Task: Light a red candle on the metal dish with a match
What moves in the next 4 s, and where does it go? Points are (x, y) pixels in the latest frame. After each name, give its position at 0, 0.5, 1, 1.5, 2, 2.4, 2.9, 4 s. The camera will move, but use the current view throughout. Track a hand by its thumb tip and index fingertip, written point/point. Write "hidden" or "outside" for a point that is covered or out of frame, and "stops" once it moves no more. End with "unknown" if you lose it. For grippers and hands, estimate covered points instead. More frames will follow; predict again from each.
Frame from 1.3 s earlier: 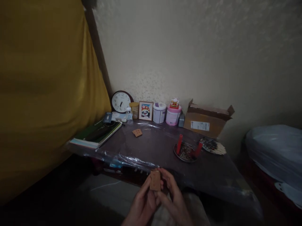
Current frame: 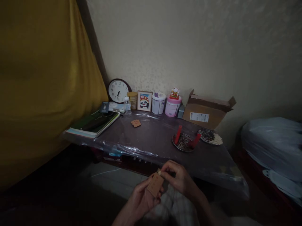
left hand: (152, 177)/(159, 179) (151, 178)/(159, 181) (150, 178)/(158, 181) (149, 177)/(156, 181) (148, 178)/(155, 181) (148, 178)/(155, 180) (147, 178)/(155, 175) (148, 174)/(155, 164)
right hand: (162, 172)/(162, 174) (161, 174)/(160, 177) (160, 174)/(161, 179) (158, 174)/(161, 179) (158, 176)/(160, 181) (158, 175)/(161, 180) (162, 169)/(159, 170) (166, 166)/(164, 162)

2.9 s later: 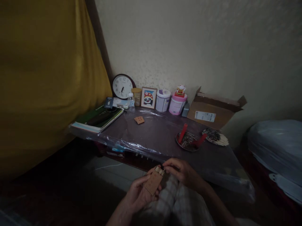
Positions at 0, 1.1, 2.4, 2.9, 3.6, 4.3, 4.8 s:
small brown matchbox: (154, 182) (156, 178) (158, 172) (165, 170) (163, 175) (164, 179) (164, 171)
left hand: (150, 175)/(159, 173) (152, 172)/(159, 162) (155, 168)/(160, 164) (155, 173)/(158, 161) (160, 184)/(163, 168) (161, 190)/(163, 173) (160, 178)/(162, 167)
right hand: (166, 168)/(162, 168) (170, 165)/(169, 161) (163, 180)/(166, 165) (168, 177)/(172, 164) (168, 180)/(170, 167) (170, 184)/(171, 170) unknown

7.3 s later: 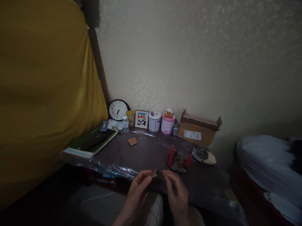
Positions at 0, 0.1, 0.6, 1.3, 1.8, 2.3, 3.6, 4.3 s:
small brown matchbox: (155, 174) (156, 174) (156, 171) (147, 174) (144, 173) stops
wooden matchstick: (161, 172) (161, 171) (161, 168) (173, 164) (177, 164) (178, 162) (181, 155) hidden
left hand: (151, 177)/(152, 173) (151, 176)/(153, 173) (151, 174)/(153, 171) (143, 175)/(146, 173) (140, 175)/(143, 172) (140, 175)/(142, 173) stops
right hand: (167, 180)/(163, 176) (167, 179)/(163, 176) (167, 177)/(163, 174) (178, 166)/(176, 167) (181, 165)/(179, 165) (183, 164)/(182, 165) (185, 158)/(185, 158) unknown

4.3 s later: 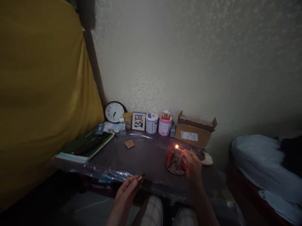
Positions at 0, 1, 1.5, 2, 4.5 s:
small brown matchbox: (141, 178) (140, 179) (140, 179) (139, 179) (144, 183)
left hand: (136, 180)/(139, 177) (134, 181)/(138, 178) (134, 181)/(138, 178) (135, 180)/(138, 177) (140, 183)/(142, 182)

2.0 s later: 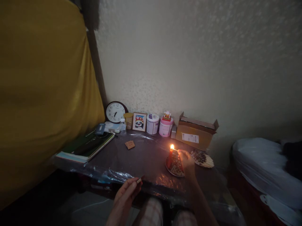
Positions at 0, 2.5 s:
small brown matchbox: (140, 180) (144, 185)
left hand: (135, 182)/(139, 179) (141, 185)/(143, 184)

